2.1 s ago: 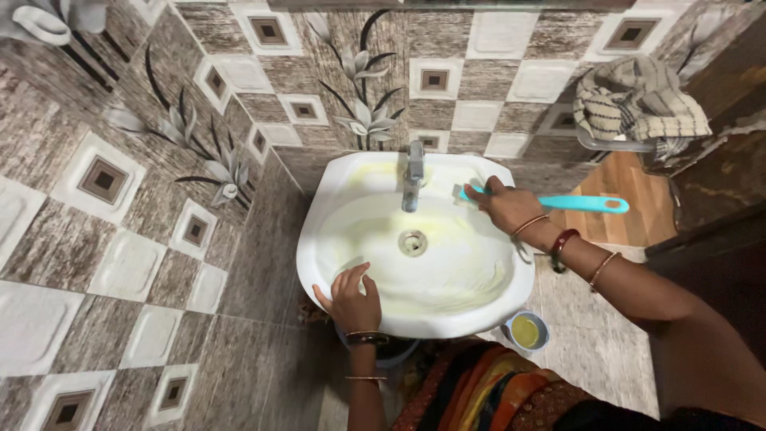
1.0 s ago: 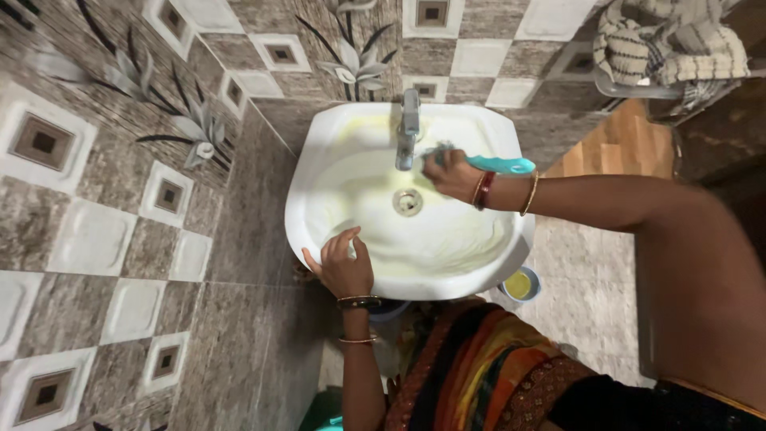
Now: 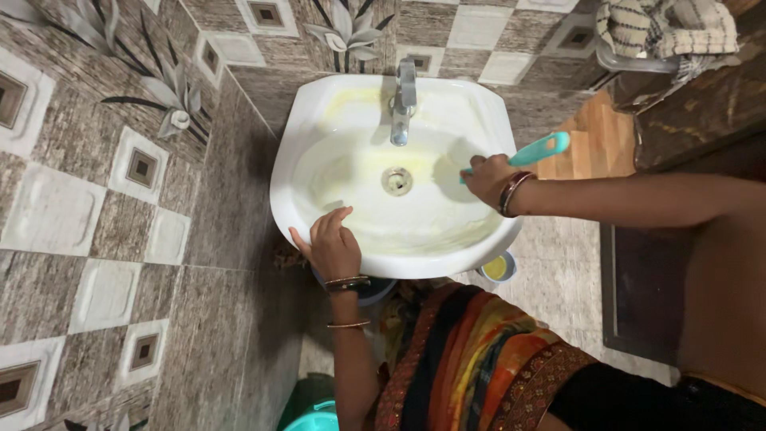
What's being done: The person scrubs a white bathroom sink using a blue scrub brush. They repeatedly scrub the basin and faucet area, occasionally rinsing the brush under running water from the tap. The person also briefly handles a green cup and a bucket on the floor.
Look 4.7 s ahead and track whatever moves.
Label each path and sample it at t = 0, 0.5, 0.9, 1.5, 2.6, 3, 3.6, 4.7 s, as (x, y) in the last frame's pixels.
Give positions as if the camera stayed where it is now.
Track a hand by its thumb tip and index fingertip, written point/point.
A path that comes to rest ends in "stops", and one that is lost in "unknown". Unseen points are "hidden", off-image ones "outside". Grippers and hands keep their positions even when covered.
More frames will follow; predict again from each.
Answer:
turquoise long-handled scrub brush: (515, 159) (496, 194) (543, 235) (567, 298) (354, 261) (362, 238) (323, 112) (346, 183)
left hand: (341, 228)/(348, 211) (337, 230)/(346, 211) (346, 251)/(340, 230) (323, 351)/(329, 330) (260, 252)/(285, 229) (247, 253)/(270, 221) (256, 217)/(271, 195) (283, 180)/(272, 161)
right hand: (495, 190)/(464, 170) (445, 243)/(417, 227) (472, 256)/(448, 238) (518, 269)/(504, 246) (298, 272)/(274, 258) (306, 257)/(282, 246) (293, 142)/(284, 135) (298, 185)/(278, 160)

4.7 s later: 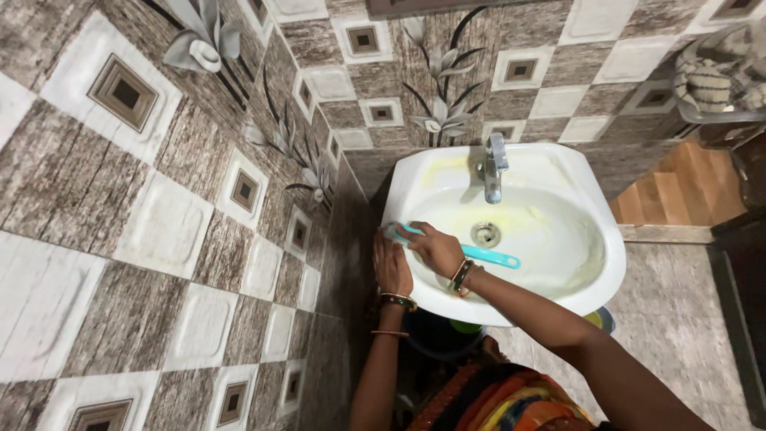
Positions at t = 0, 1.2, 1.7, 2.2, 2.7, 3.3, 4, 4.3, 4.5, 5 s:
turquoise long-handled scrub brush: (455, 247) (484, 232) (463, 263) (509, 279) (565, 275) (601, 254) (494, 281) (478, 277) (497, 266) (511, 257)
left hand: (397, 244)/(385, 229) (404, 259)/(379, 232) (395, 247)/(380, 231) (398, 249)/(381, 231) (397, 251)/(381, 231) (399, 251)/(383, 232) (395, 249)/(381, 234) stops
right hand: (411, 248)/(398, 227) (446, 226)/(433, 209) (430, 253)/(423, 232) (461, 289)/(446, 270) (505, 294)/(488, 279) (567, 280)/(549, 247) (449, 286)/(434, 266) (436, 268)/(423, 245) (455, 258)/(443, 233) (468, 248)/(468, 221)

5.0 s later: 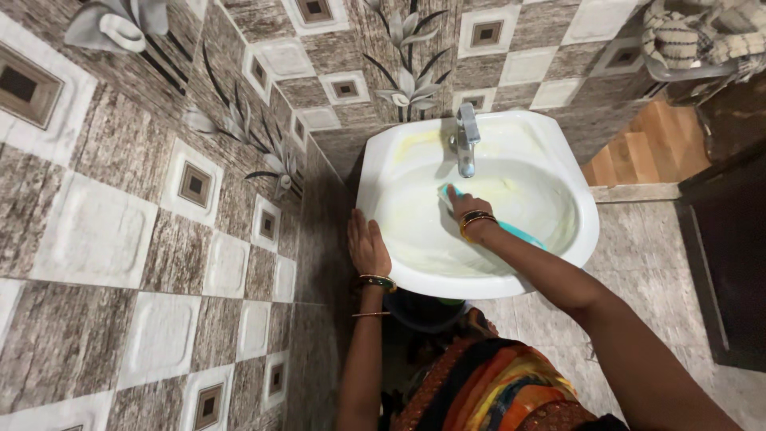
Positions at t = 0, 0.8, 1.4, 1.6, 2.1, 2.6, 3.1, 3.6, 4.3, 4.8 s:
turquoise long-handled scrub brush: (493, 220) (496, 227) (546, 213) (516, 242) (550, 229) (510, 227) (492, 218) (491, 216) (463, 251) (505, 247)
right hand: (450, 216)/(447, 188) (453, 235)/(433, 212) (511, 222)/(484, 203) (468, 265)/(444, 248) (500, 254)/(473, 242) (471, 237)/(446, 221) (449, 212)/(446, 187) (446, 204)/(452, 179) (423, 256)/(408, 233) (460, 268)/(437, 246)

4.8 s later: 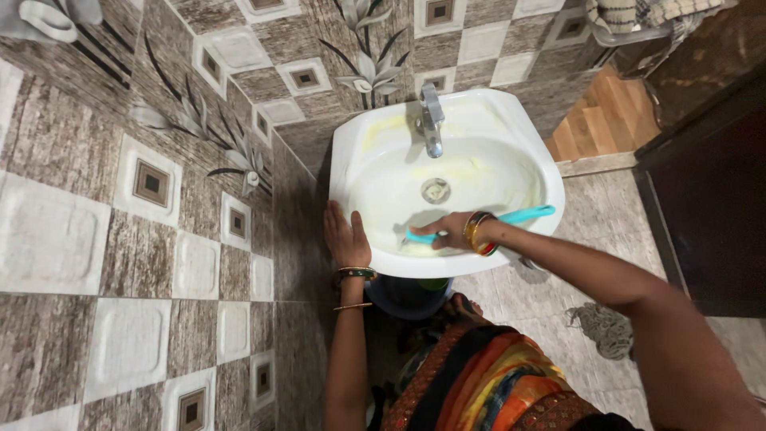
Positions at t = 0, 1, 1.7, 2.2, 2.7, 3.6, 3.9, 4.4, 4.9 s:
turquoise long-handled scrub brush: (480, 224) (495, 202) (435, 217) (475, 192) (482, 195) (526, 160) (528, 138) (498, 132) (474, 139)
right hand: (439, 249)/(414, 230) (457, 219)/(437, 203) (398, 211)/(388, 199) (472, 203)/(440, 175) (507, 214)/(496, 196) (513, 178)/(533, 169) (519, 137)/(532, 138) (491, 132)/(498, 135) (472, 140)/(480, 146)

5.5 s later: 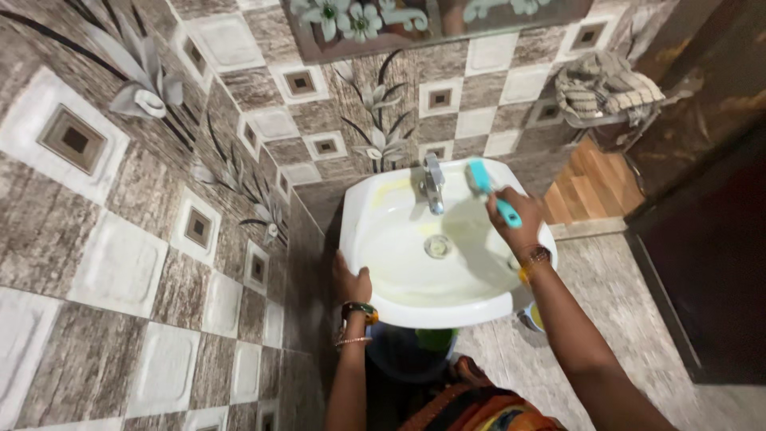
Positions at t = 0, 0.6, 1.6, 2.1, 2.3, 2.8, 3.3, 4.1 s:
turquoise long-handled scrub brush: (494, 195) (464, 212) (393, 213) (384, 218) (384, 243) (394, 236) (400, 231) (370, 254)
right hand: (488, 193)/(496, 199) (457, 216)/(464, 215) (382, 214)/(388, 216) (374, 224)/(376, 223) (381, 247)/(380, 241) (385, 243)/(388, 236) (387, 240)/(394, 231) (356, 262)/(365, 246)

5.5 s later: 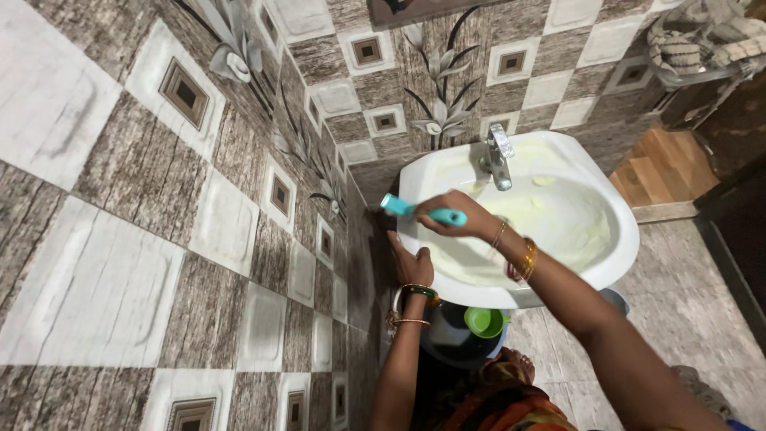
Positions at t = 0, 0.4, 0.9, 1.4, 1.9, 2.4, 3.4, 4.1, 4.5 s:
turquoise long-handled scrub brush: (424, 212) (467, 213) (499, 220) (468, 186) (465, 183) (447, 170) (427, 197) (456, 206) (469, 214)
right hand: (425, 220)/(423, 218) (466, 218)/(467, 209) (493, 235)/(490, 222) (445, 198)/(462, 191) (439, 197)/(460, 185) (410, 179)/(443, 169) (404, 208)/(425, 208) (446, 216)/(452, 217) (455, 230)/(462, 225)

